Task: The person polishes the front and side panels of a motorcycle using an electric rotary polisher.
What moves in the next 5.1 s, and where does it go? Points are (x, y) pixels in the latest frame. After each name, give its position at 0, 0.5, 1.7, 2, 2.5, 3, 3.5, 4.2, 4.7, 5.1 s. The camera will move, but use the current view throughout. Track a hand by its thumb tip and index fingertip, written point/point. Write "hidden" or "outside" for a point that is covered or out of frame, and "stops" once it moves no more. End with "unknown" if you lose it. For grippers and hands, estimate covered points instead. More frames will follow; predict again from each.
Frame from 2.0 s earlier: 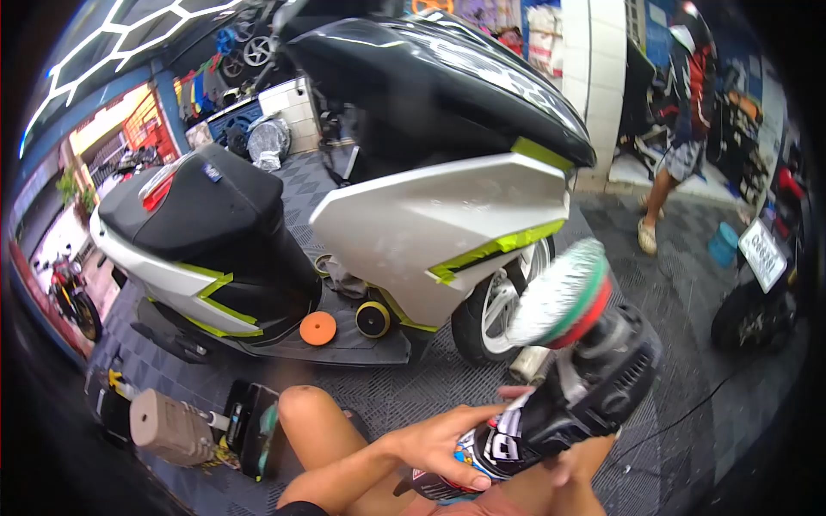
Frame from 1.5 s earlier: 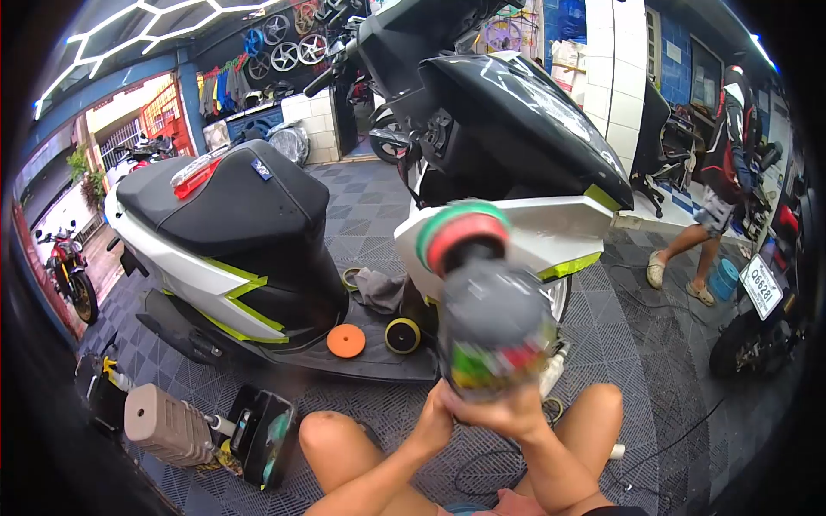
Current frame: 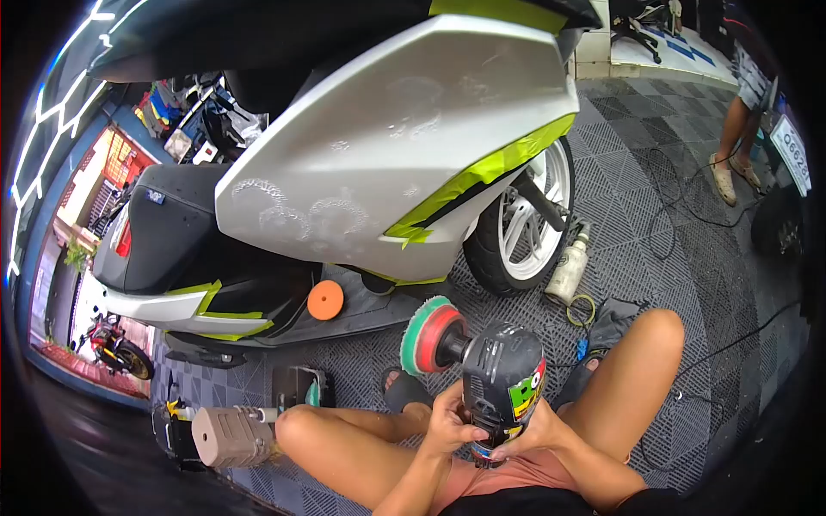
black rotary polisher with red and green pad: (494, 368) (456, 335) (413, 340) (419, 341) (438, 338) (457, 332) (456, 334) (493, 311) (459, 330) (452, 335)
left hand: (486, 435)/(486, 376) (452, 385)/(456, 335) (472, 391)/(460, 333) (480, 384)/(459, 328) (497, 376)/(477, 324) (515, 379)/(488, 313) (515, 363)/(494, 317) (557, 356)/(528, 321) (516, 358)/(491, 320) (509, 357)/(492, 322)
right hand: (493, 459)/(483, 391) (465, 413)/(472, 347) (434, 390)/(458, 328) (450, 377)/(463, 329) (463, 372)/(476, 324) (479, 369)/(492, 323) (473, 379)/(491, 317) (518, 371)/(522, 321) (486, 365)/(498, 316) (474, 364)/(488, 312)

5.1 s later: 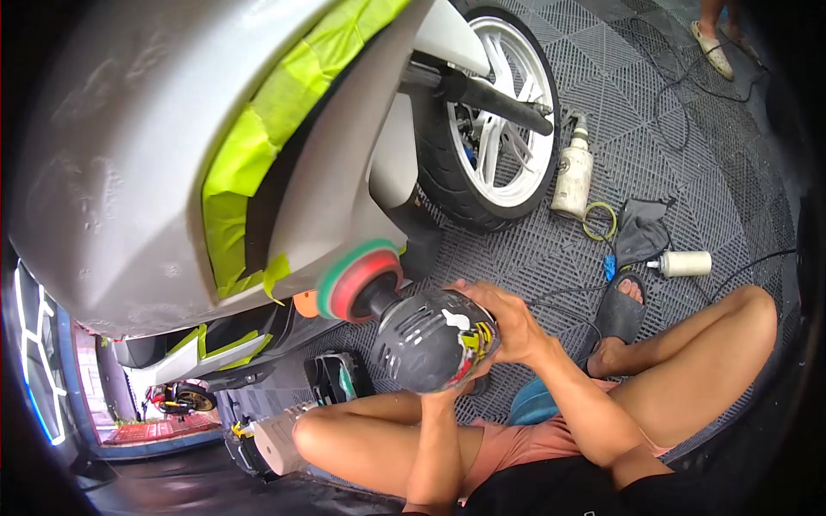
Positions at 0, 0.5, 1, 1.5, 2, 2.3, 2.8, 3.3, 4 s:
black rotary polisher with red and green pad: (421, 332) (460, 289) (455, 289) (483, 260) (450, 313) (410, 339) (417, 343) (346, 382) (327, 389)
left hand: (501, 344)/(468, 303) (523, 319)/(467, 290) (529, 320)/(472, 290) (541, 311)/(500, 270) (515, 341)/(477, 303) (490, 354)/(450, 299) (429, 340)/(432, 306) (400, 407)/(373, 337) (395, 398)/(355, 349)
right hand: (462, 353)/(461, 290) (489, 348)/(482, 309) (493, 358)/(489, 310) (498, 318)/(506, 271) (485, 343)/(489, 294) (456, 341)/(456, 293) (449, 341)/(454, 291) (400, 371)/(397, 319) (400, 399)/(385, 339)

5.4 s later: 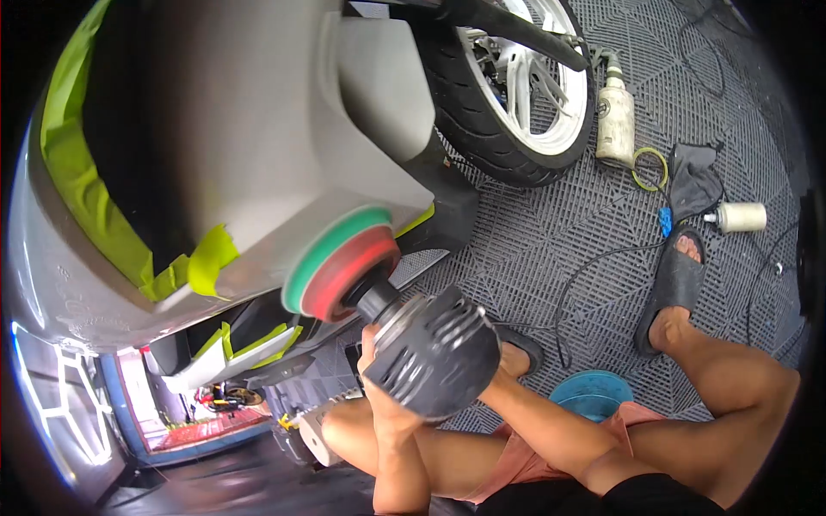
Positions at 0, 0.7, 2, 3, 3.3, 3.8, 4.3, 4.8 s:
black rotary polisher with red and green pad: (419, 342) (412, 326) (372, 364) (359, 376) (343, 378) (307, 387) (405, 331) (349, 362)
left hand: (407, 353)/(392, 314) (454, 362)/(403, 317) (447, 375)/(384, 329) (440, 398)/(383, 339) (421, 439)/(375, 355) (340, 421)/(334, 350) (436, 398)/(393, 317) (345, 356)/(363, 321)
right hand: (408, 377)/(417, 312) (407, 371)/(417, 322) (393, 400)/(397, 324) (390, 401)/(407, 336) (392, 416)/(399, 348) (389, 409)/(378, 345) (416, 382)/(423, 321) (391, 372)/(385, 328)

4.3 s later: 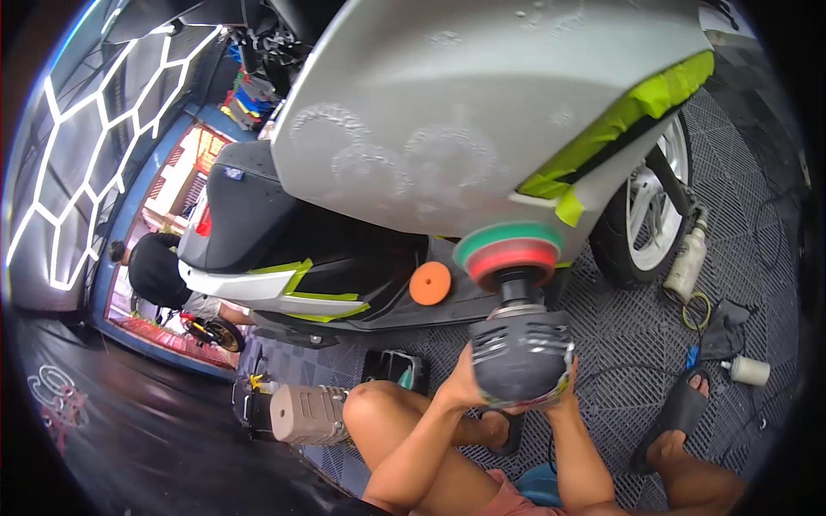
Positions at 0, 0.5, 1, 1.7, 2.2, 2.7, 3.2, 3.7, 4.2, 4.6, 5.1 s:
black rotary polisher with red and green pad: (519, 338) (464, 343) (444, 343) (530, 348) (508, 345) (491, 344) (475, 342) (521, 330) (521, 339) (449, 353) (502, 344)
left hand: (523, 398)/(517, 324) (463, 337)/(489, 317) (465, 366)/(471, 318) (509, 378)/(512, 317) (510, 382)/(503, 321) (515, 381)/(489, 324) (513, 383)/(481, 337) (550, 393)/(533, 321) (547, 381)/(514, 318) (507, 402)/(481, 335) (512, 408)/(489, 341)
right hand: (501, 384)/(529, 339) (494, 365)/(518, 326) (476, 381)/(506, 330) (479, 352)/(496, 326) (454, 383)/(477, 337) (463, 395)/(490, 342) (475, 389)/(497, 342) (490, 390)/(508, 343) (482, 384)/(504, 346) (474, 398)/(505, 338) (501, 415)/(510, 346)

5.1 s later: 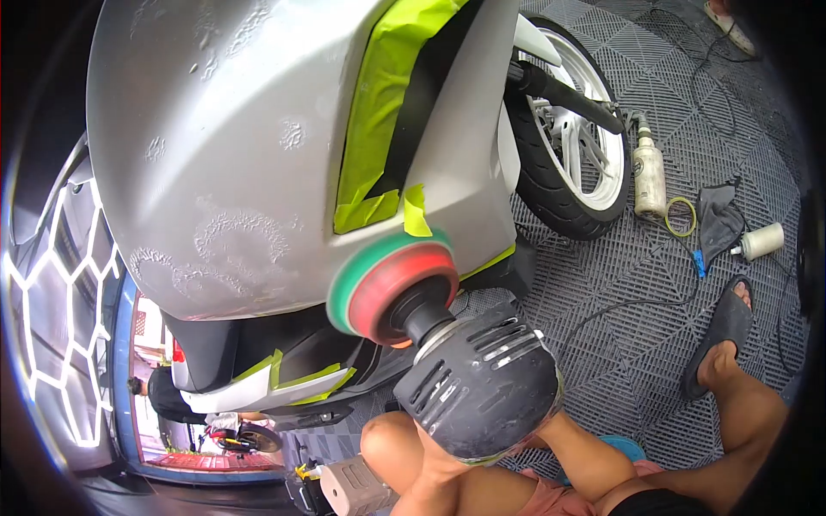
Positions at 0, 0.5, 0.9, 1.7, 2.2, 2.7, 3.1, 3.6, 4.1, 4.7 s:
black rotary polisher with red and green pad: (467, 369) (427, 386) (467, 368) (500, 346) (434, 383) (497, 349) (483, 352) (461, 360) (501, 333) (562, 370)
left hand: (505, 430)/(453, 371) (526, 428)/(473, 363) (532, 427)/(474, 353) (525, 405)/(473, 340) (473, 395)/(430, 348) (511, 386)/(468, 338) (510, 381)/(458, 338) (522, 402)/(459, 355) (543, 377)/(487, 336) (585, 433)/(564, 357)
right hand: (495, 442)/(481, 364) (484, 447)/(482, 365) (494, 430)/(485, 362) (471, 408)/(479, 360) (449, 408)/(459, 352) (463, 409)/(455, 353) (453, 413)/(450, 364) (470, 399)/(460, 367) (470, 410)/(459, 369) (600, 386)/(591, 335)

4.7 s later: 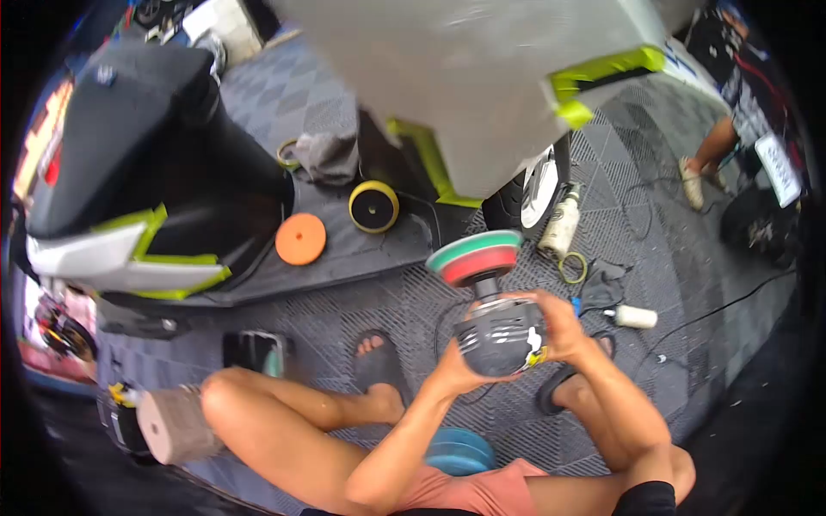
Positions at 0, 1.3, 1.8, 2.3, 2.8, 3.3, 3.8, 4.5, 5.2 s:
black rotary polisher with red and green pad: (496, 322) (539, 262) (539, 261) (547, 258) (546, 253) (537, 237) (520, 212) (496, 140) (499, 129)
left hand: (526, 378)/(511, 306) (534, 329)/(530, 272) (544, 332)/(532, 263) (560, 339)/(532, 259) (569, 349)/(540, 252) (569, 367)/(516, 238) (573, 393)/(488, 225) (592, 362)/(509, 172) (603, 382)/(546, 206)
right hand: (514, 353)/(526, 300) (559, 317)/(586, 265) (560, 314)/(588, 262) (566, 326)/(596, 265) (569, 329)/(601, 267) (556, 341)/(588, 287) (525, 350)/(562, 273) (498, 376)/(550, 247) (510, 409)/(562, 240)

